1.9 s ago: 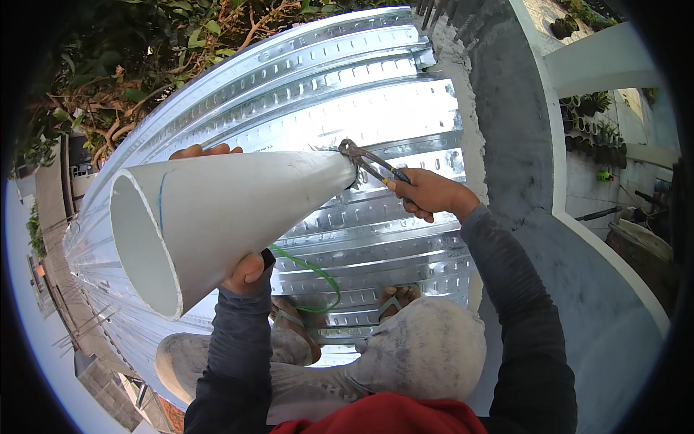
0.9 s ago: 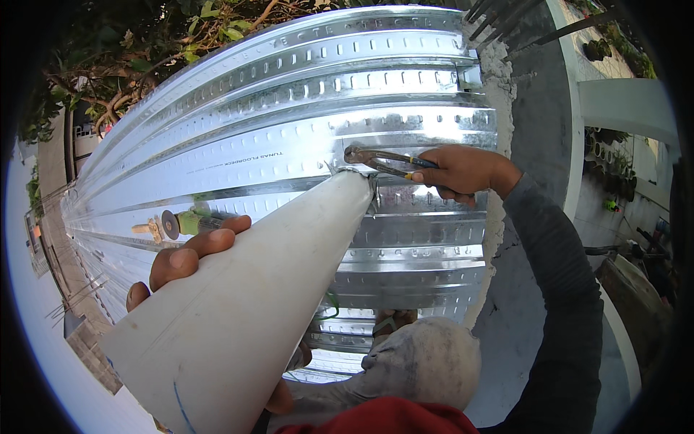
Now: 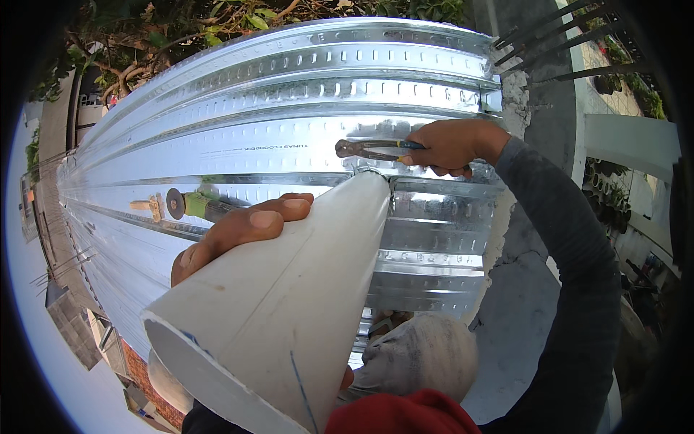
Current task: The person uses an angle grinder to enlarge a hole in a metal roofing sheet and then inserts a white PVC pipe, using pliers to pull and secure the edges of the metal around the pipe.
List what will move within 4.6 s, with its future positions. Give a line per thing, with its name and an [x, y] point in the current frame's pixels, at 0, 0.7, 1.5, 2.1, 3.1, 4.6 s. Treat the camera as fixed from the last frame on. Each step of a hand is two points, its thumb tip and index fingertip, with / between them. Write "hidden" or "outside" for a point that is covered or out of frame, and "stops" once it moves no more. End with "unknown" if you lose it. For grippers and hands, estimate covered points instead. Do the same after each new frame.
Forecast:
white PVC pipe: [309, 266] [319, 238] [315, 231] [314, 270] [334, 257] [336, 266]
metal pincer pliers: [382, 150] [416, 236] [454, 220] [422, 219] [386, 265] [398, 251]
left hand: [348, 346]/[253, 228] [360, 248]/[285, 194] [322, 251]/[241, 188] [344, 289]/[275, 215] [375, 285]/[301, 147] [373, 306]/[285, 151]
right hand: [407, 160]/[427, 164] [419, 253]/[423, 261] [441, 238]/[442, 251] [413, 234]/[410, 250] [398, 283]/[411, 276] [406, 270]/[414, 264]

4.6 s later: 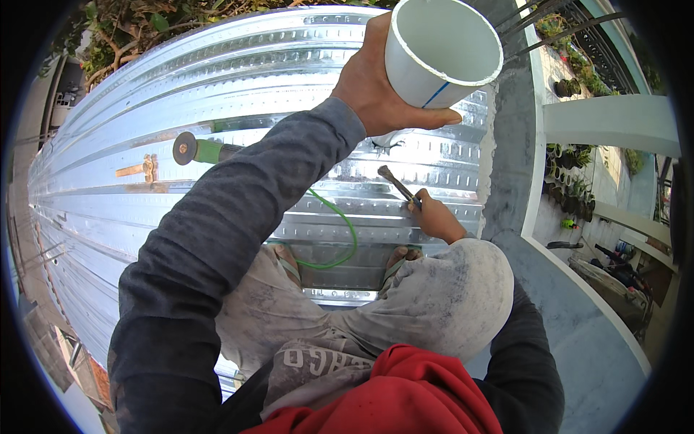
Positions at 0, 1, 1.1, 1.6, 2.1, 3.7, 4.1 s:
white PVC pipe: [425, 87] [353, 83] [363, 82] [361, 110] [412, 73] [396, 199] hidden
metal pincer pliers: [403, 190] [372, 167] [385, 201] [388, 190] [392, 200] hidden [440, 202]
left hand: [450, 117]/[408, 17] [408, 111]/[401, 72] [408, 117]/[402, 69] [395, 176]/[352, 28] [501, 47]/outside [416, 258]/[472, 158] unknown
right hand: [413, 205]/[418, 202] [373, 185]/[366, 206] [380, 214]/[376, 227] [379, 207]/[375, 218] [389, 217]/[390, 226] [433, 210]/[450, 200] [436, 210]/[447, 189]

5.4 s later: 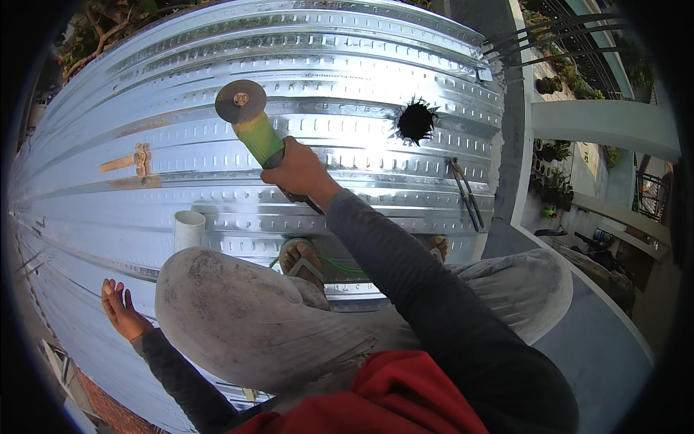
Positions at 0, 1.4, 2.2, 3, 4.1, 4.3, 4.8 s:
green angle grinder: [266, 146] [461, 153] [443, 141] [439, 141] [434, 139] [432, 140] [439, 144]
left hand: [105, 289]/[106, 281] [478, 206]/[463, 215] [480, 161]/[485, 166] [472, 166]/[479, 172] [463, 170]/[471, 173] [464, 169]/[472, 172] [472, 179]/[478, 181]
right hand: [262, 177]/[284, 157] [448, 168]/[463, 162] [440, 148]/[454, 160] [438, 152]/[454, 163] [430, 152]/[449, 162] [430, 152]/[450, 161] [436, 157]/[453, 162]

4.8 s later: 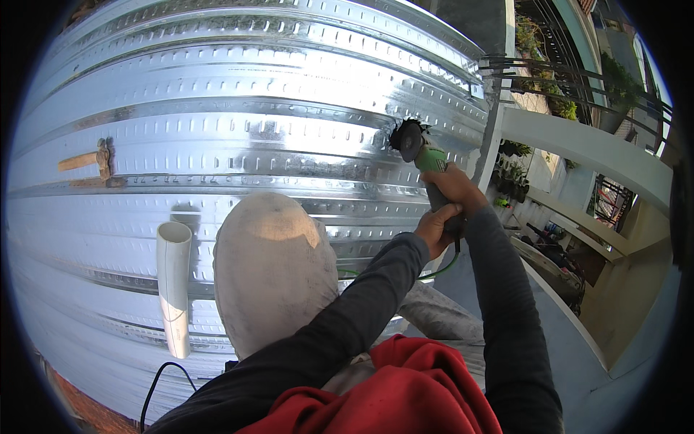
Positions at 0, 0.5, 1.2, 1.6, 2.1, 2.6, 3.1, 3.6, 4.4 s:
metal pincer pliers: hidden hidden [472, 225] [472, 225] [472, 225] [472, 225] [472, 225] [450, 199] [445, 210]
green angle grinder: [433, 168] [459, 188] [383, 159] [406, 169] [418, 168] [312, 159] [254, 96] [243, 82] [259, 89]
left hand: [458, 205]/[460, 203] [450, 237]/[431, 192] [388, 218]/[379, 197] [413, 222]/[408, 209] [438, 229]/[416, 202] [336, 231]/[310, 200] [280, 137]/[252, 128] [271, 115]/[235, 107] [273, 111]/[232, 98]
right hand: [424, 175]/[436, 177] [467, 180]/[454, 175] [369, 167]/[383, 156] [393, 173]/[410, 166] [412, 172]/[415, 163] [292, 162]/[297, 149] [413, 205]/[413, 182] [435, 202]/[440, 187] [417, 190]/[407, 189]

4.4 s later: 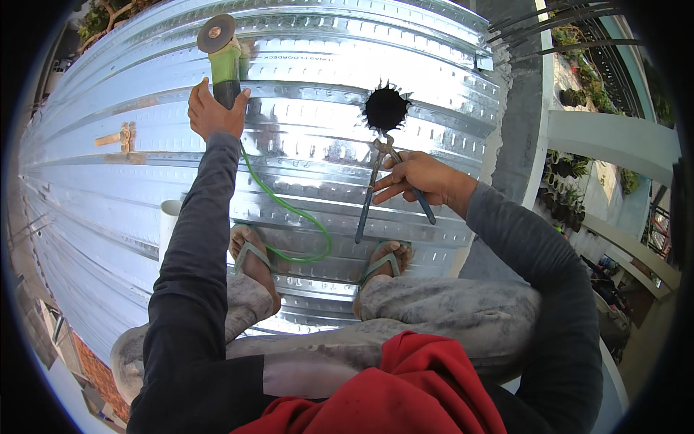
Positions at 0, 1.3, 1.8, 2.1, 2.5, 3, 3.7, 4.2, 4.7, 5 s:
metal pincer pliers: [388, 174] [401, 177] [392, 173] [375, 166] [386, 147] [377, 153] [374, 162] [380, 156] [379, 161] [372, 164]
left hand: [243, 91]/[202, 80] [397, 149]/[398, 164] [400, 159]/[399, 171] [377, 160]/[386, 171] [386, 151]/[396, 154] [384, 148]/[391, 155] [386, 148]/[395, 154] [390, 145]/[401, 147] [390, 144]/[402, 157] [398, 158]/[406, 171]
right hand: [393, 170]/[386, 172] [392, 179]/[389, 188] [387, 182]/[387, 195] [385, 178]/[379, 193] [397, 148]/[393, 165] [384, 151]/[379, 166] [391, 163]/[384, 170] [399, 155]/[394, 166] [385, 164]/[395, 172] [382, 179]/[395, 171]

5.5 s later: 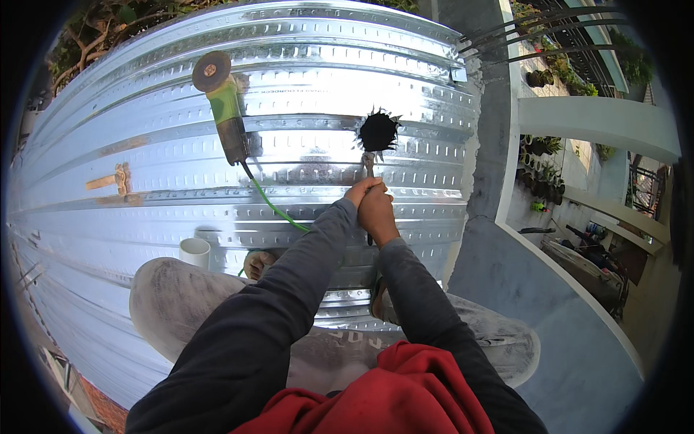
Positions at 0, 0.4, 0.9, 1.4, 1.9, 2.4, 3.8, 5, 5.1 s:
white PVC pipe: [195, 254] [195, 254] [195, 254] [195, 254] [195, 254] [195, 254] [478, 184] [416, 193] [416, 191]
metal pincer pliers: [370, 187] [368, 183] [370, 218] [350, 256] stops
green angle grinder: [226, 113] [226, 113] [226, 113] [214, 126] [225, 127] [221, 138] stops
left hand: [379, 179]/[385, 189] [370, 177]/[377, 186] [293, 167]/[263, 161] [248, 134]/[239, 144] [261, 138]/[228, 142] [230, 149]/[197, 124] [410, 147]/[418, 139] [369, 125]/[402, 126] [367, 125]/[401, 125]
right hand: [364, 198]/[376, 192] [357, 190]/[369, 185] [358, 229]/[361, 206] [318, 198]/[324, 170] [332, 217]/[332, 193] [384, 230]/[382, 198] [582, 240]/[591, 206] [468, 267]/[496, 210] [464, 264]/[494, 206]

